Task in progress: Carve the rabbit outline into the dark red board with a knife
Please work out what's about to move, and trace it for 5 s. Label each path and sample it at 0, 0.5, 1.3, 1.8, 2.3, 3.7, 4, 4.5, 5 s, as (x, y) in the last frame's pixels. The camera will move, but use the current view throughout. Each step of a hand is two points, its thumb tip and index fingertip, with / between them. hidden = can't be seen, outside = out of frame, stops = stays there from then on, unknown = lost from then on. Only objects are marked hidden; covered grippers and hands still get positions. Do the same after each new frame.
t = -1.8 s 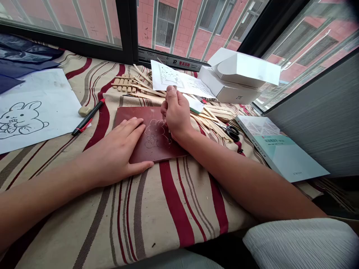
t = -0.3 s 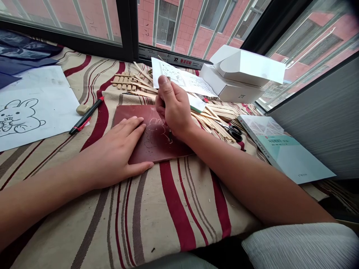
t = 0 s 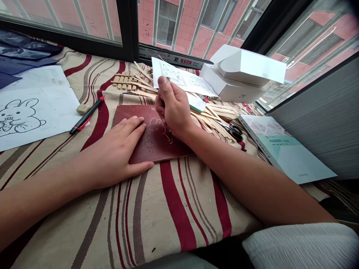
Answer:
wooden-handled carving knife: (169, 107) (155, 111) (164, 108) (158, 112) (170, 108) (172, 109) (165, 113) (169, 107) (164, 108)
right hand: (161, 61)/(163, 99) (129, 83)/(147, 108) (150, 85)/(157, 103) (136, 79)/(152, 108) (159, 80)/(162, 101) (167, 59)/(172, 101) (149, 63)/(163, 107) (159, 55)/(166, 104) (146, 66)/(156, 106)

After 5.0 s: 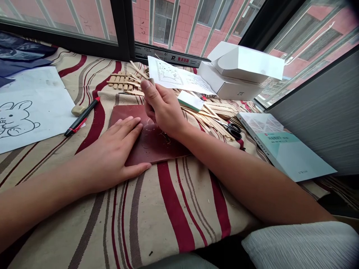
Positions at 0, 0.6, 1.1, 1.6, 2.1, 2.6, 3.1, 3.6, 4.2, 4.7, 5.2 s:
wooden-handled carving knife: (160, 108) (151, 111) (160, 108) (153, 112) (156, 112) (156, 111) (165, 108) (161, 107) (161, 106) (166, 108) (165, 107)
right hand: (139, 64)/(152, 106) (114, 73)/(141, 113) (144, 76)/(155, 105) (125, 84)/(144, 110) (143, 68)/(151, 107) (137, 74)/(151, 108) (157, 61)/(162, 103) (142, 76)/(153, 106) (145, 78)/(153, 108) (160, 67)/(162, 104) (150, 70)/(156, 107)

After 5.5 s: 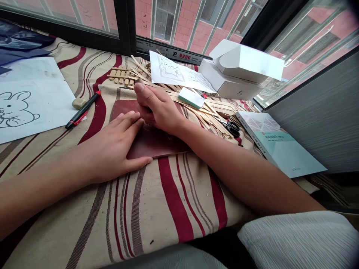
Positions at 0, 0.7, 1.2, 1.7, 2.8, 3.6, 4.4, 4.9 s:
wooden-handled carving knife: (154, 107) (167, 101) (156, 108) (158, 107) (176, 101) (170, 102) (155, 106) (155, 104)
right hand: (123, 80)/(144, 107) (158, 80)/(157, 97) (138, 68)/(151, 99) (132, 76)/(148, 105) (184, 38)/(176, 93) (163, 61)/(167, 101) (128, 72)/(147, 110) (132, 79)/(149, 107)

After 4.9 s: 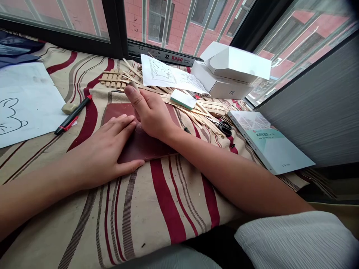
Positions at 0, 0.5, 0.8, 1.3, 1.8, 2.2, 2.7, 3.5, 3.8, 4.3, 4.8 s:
wooden-handled carving knife: (146, 108) (158, 115) (162, 103) (148, 112) (169, 103) (186, 111) (181, 131) (201, 115) (175, 116) (185, 133) (179, 141)
left hand: (144, 159)/(135, 125) (146, 161)/(137, 124) (146, 161)/(137, 123) (146, 160)/(138, 123) (145, 161)/(137, 122) (146, 161)/(136, 124) (137, 151)/(134, 119) (122, 123)/(119, 105) (122, 125)/(119, 108) (121, 127)/(120, 112) (124, 131)/(122, 112)
right hand: (121, 84)/(140, 110) (148, 79)/(152, 100) (149, 73)/(157, 96) (123, 73)/(144, 106) (162, 59)/(164, 91) (162, 93)/(164, 109) (165, 104)/(167, 117) (194, 73)/(183, 109) (171, 114)/(171, 115) (187, 135)/(178, 136) (188, 143)/(176, 145)

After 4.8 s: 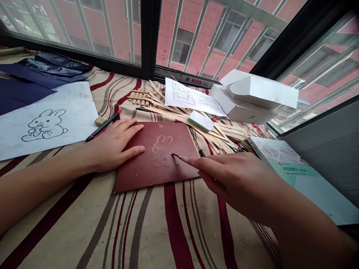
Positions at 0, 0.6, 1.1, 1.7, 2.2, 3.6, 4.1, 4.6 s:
right hand: (205, 169)/(192, 169) (206, 169)/(193, 169) (207, 172)/(192, 167) (202, 177)/(186, 167) (207, 176)/(190, 165) (205, 175)/(189, 167) (205, 173)/(190, 167) (218, 176)/(188, 164)

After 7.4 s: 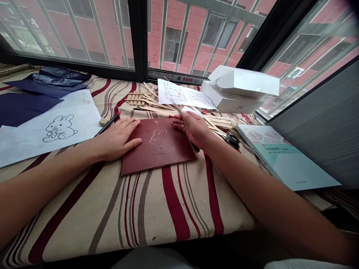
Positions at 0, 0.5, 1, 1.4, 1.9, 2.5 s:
dark red board: (158, 143) (157, 143) (151, 146) (146, 146) (145, 147) (148, 156)
wooden-handled carving knife: (184, 120) (175, 137) (181, 133) (178, 126) (183, 120) (187, 113)
left hand: (142, 139)/(138, 123) (138, 137)/(137, 120) (123, 128)/(121, 119) (128, 127)/(129, 120) (142, 131)/(141, 119) (142, 132)/(136, 126)
right hand: (178, 117)/(173, 121) (177, 141)/(185, 148) (184, 136)/(188, 144) (178, 121)/(176, 128) (177, 122)/(179, 129) (189, 109)/(190, 110)

